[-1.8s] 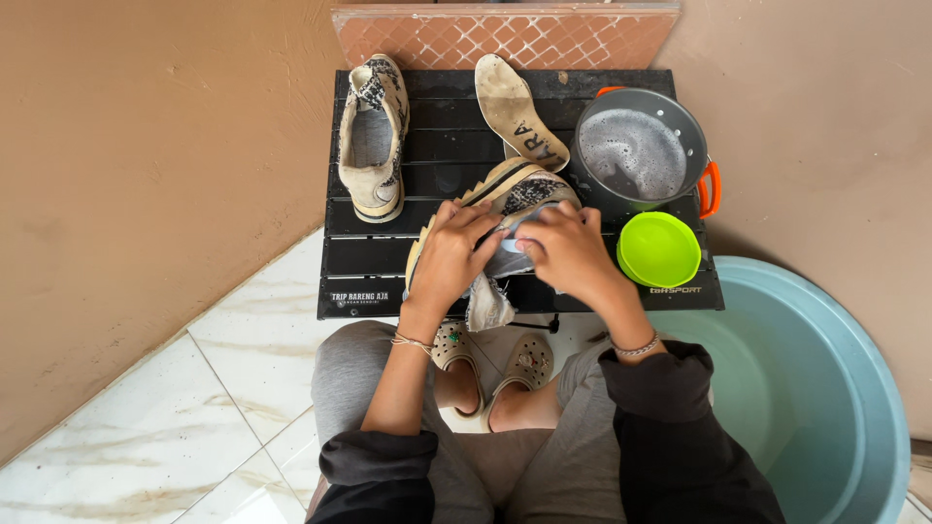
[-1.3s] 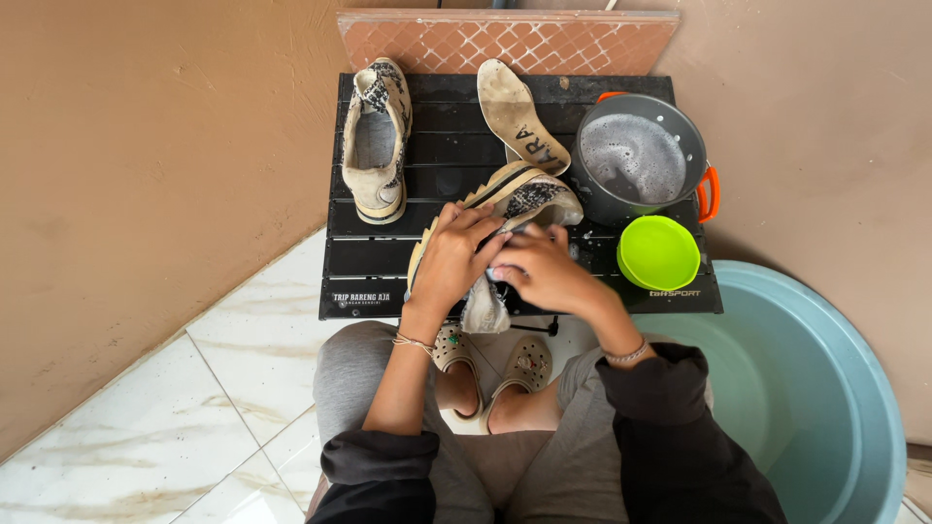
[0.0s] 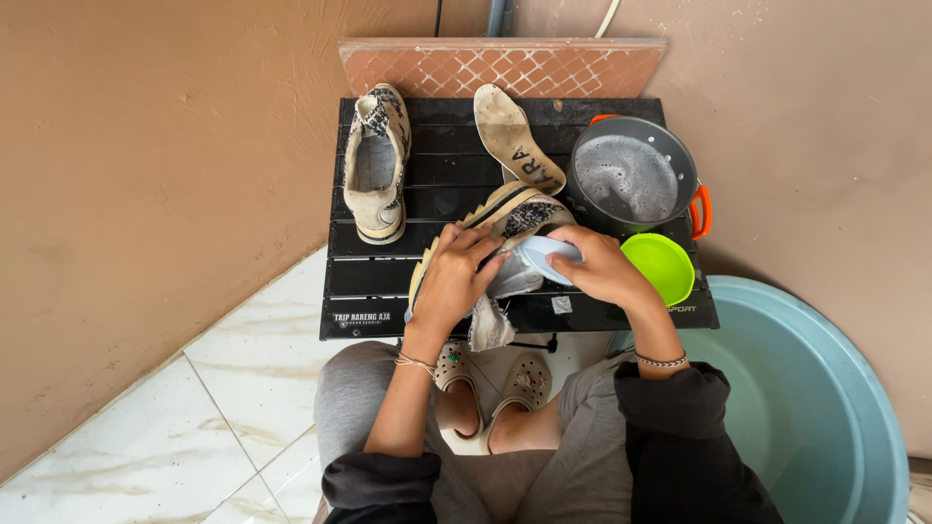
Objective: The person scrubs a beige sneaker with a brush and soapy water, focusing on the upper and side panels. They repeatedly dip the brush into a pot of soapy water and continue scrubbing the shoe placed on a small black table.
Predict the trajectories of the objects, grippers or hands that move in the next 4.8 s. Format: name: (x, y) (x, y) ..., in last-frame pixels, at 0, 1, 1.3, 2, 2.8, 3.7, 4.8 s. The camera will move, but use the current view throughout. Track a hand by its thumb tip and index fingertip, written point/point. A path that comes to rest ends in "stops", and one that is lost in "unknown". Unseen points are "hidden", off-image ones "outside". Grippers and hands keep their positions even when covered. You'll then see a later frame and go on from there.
pale blue scrub brush: (546, 258) (533, 256) (530, 267) (544, 262) (556, 274) (551, 280) (567, 257)
right hand: (551, 260)/(545, 244) (525, 266)/(528, 258) (518, 274)/(515, 264) (530, 257)/(533, 253) (547, 241)/(548, 244) (533, 256)/(537, 254) (576, 219)/(568, 234)

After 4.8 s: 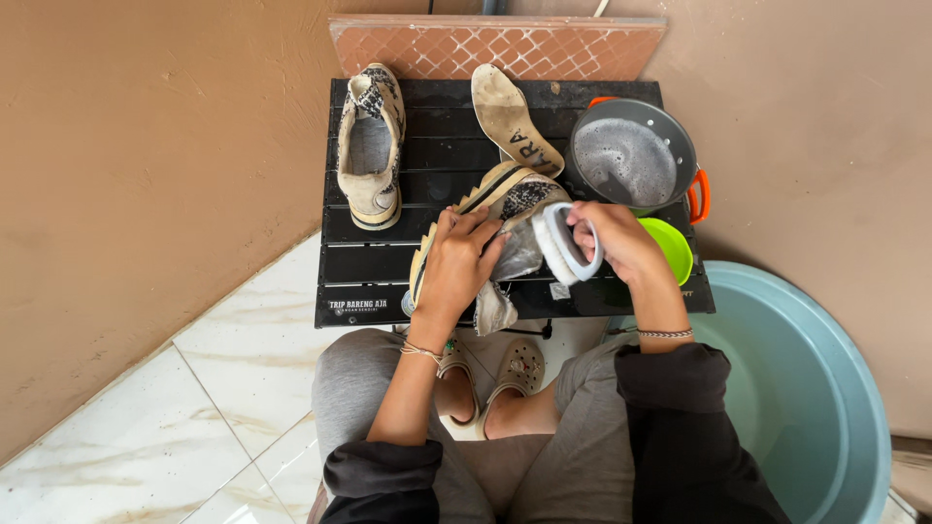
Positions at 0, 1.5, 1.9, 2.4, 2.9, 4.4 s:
pale blue scrub brush: (565, 243) (517, 260) (518, 255) (570, 228) (533, 226) (524, 254)
right hand: (574, 205)/(565, 221) (535, 230)/(530, 232) (539, 228)/(531, 229) (606, 213)/(579, 202) (564, 212)/(551, 199) (539, 222)/(536, 224)

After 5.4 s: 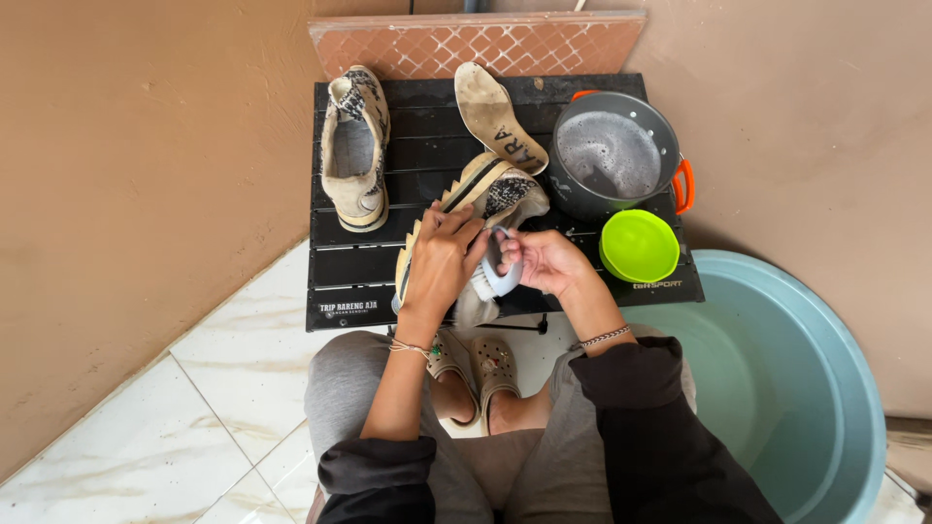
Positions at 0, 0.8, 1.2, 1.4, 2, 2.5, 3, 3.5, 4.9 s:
pale blue scrub brush: (497, 265) (502, 248) (500, 257) (508, 237) (504, 257) (508, 230) (506, 238) (493, 260) (490, 255)
left hand: (491, 230)/(484, 222) (489, 231)/(482, 223) (492, 231)/(484, 223) (483, 230)/(479, 226) (484, 249)/(489, 212) (483, 244)/(488, 215) stops
right hand: (511, 232)/(505, 236) (522, 216)/(521, 212) (520, 218)/(516, 219) (530, 203)/(522, 209) (520, 219)/(517, 222) (534, 201)/(526, 206) (530, 207)/(523, 213) (513, 227)/(507, 234) (511, 212)/(505, 222)

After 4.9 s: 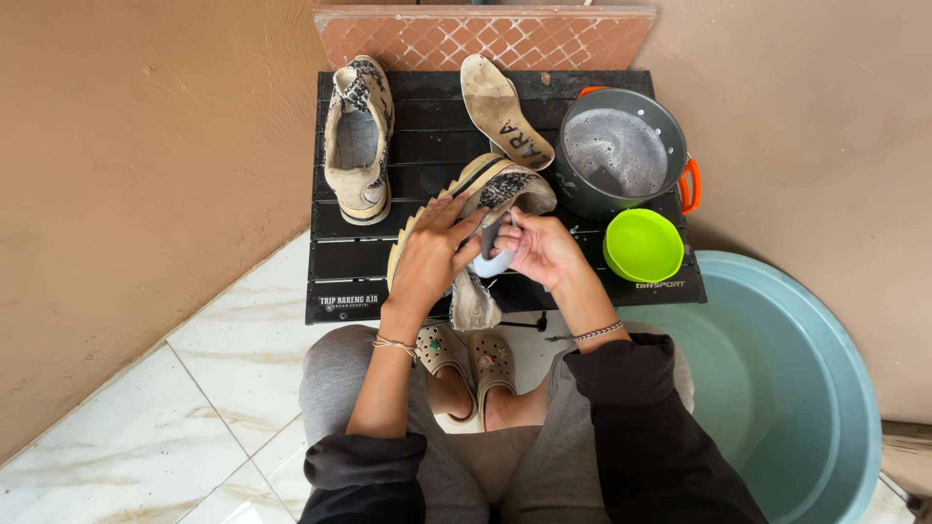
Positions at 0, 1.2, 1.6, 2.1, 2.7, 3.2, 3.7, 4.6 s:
pale blue scrub brush: (492, 250) (503, 229) (503, 227) (495, 232) (523, 207) (508, 222) (534, 202) (620, 165)
left hand: (484, 233)/(492, 209) (484, 228)/(486, 205) (479, 222)/(479, 204) (475, 222)/(477, 202) (480, 225)/(482, 207) (481, 228)/(482, 207) (484, 227)/(486, 207) (444, 217)/(444, 206)
right hand: (515, 208)/(509, 218) (533, 195)/(530, 205) (538, 198)/(534, 213) (516, 212)/(522, 229) (512, 205)/(532, 226) (504, 214)/(512, 240) (527, 195)/(539, 218) (582, 159)/(588, 156)

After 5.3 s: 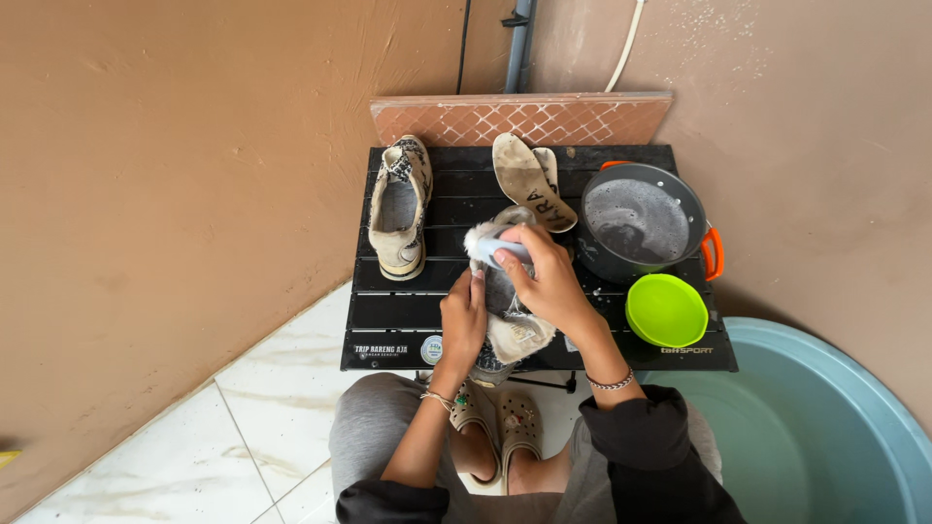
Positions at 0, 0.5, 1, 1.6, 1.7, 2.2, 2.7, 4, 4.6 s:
pale blue scrub brush: (495, 247) (513, 233) (496, 266) (515, 263) (521, 261) (515, 277) stops
left hand: (478, 274)/(483, 268) (480, 274)/(481, 266) (476, 279)/(479, 272) (487, 273)/(495, 266) (488, 272)/(497, 266) (490, 272)/(500, 263) (488, 273)/(499, 262) (489, 290)/(490, 276) (483, 289)/(487, 275)
right hand: (498, 254)/(503, 245) (511, 227)/(529, 229) (485, 269)/(519, 274) (510, 254)/(535, 269) (515, 250)/(540, 267) (518, 276)/(541, 286) (515, 289)/(527, 289) (503, 286)/(508, 285) (497, 300)/(500, 298)

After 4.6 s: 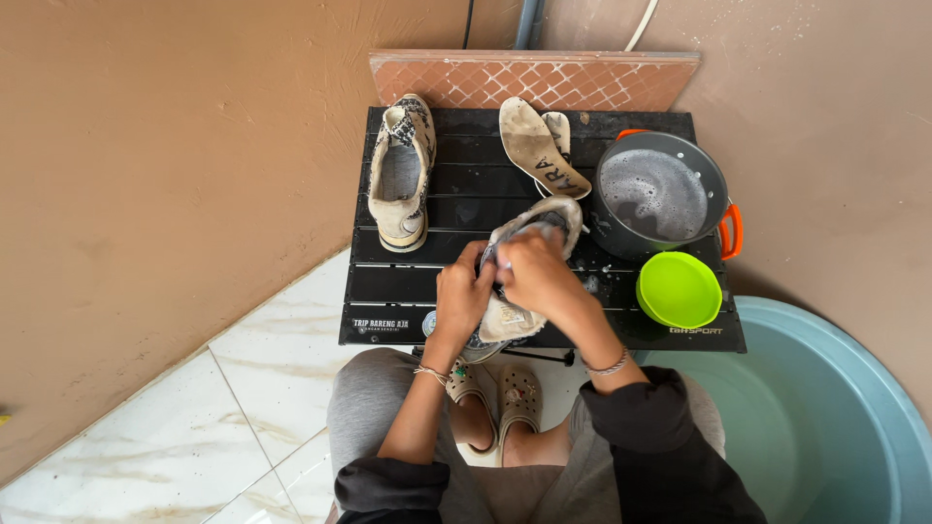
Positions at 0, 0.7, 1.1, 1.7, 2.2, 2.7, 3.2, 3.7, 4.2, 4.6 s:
pale blue scrub brush: (520, 246) (519, 247) (517, 252) (522, 266) (529, 251) (518, 269) (525, 254) (529, 245) (521, 249) (533, 228)
right hand: (502, 274)/(505, 272) (507, 265)/(515, 260) (508, 264)/(516, 256) (504, 290)/(509, 281) (527, 259)/(541, 252) (510, 279)/(521, 267) (523, 265)/(539, 256) (523, 248)/(539, 247) (518, 242)/(534, 239) (545, 214)/(549, 222)

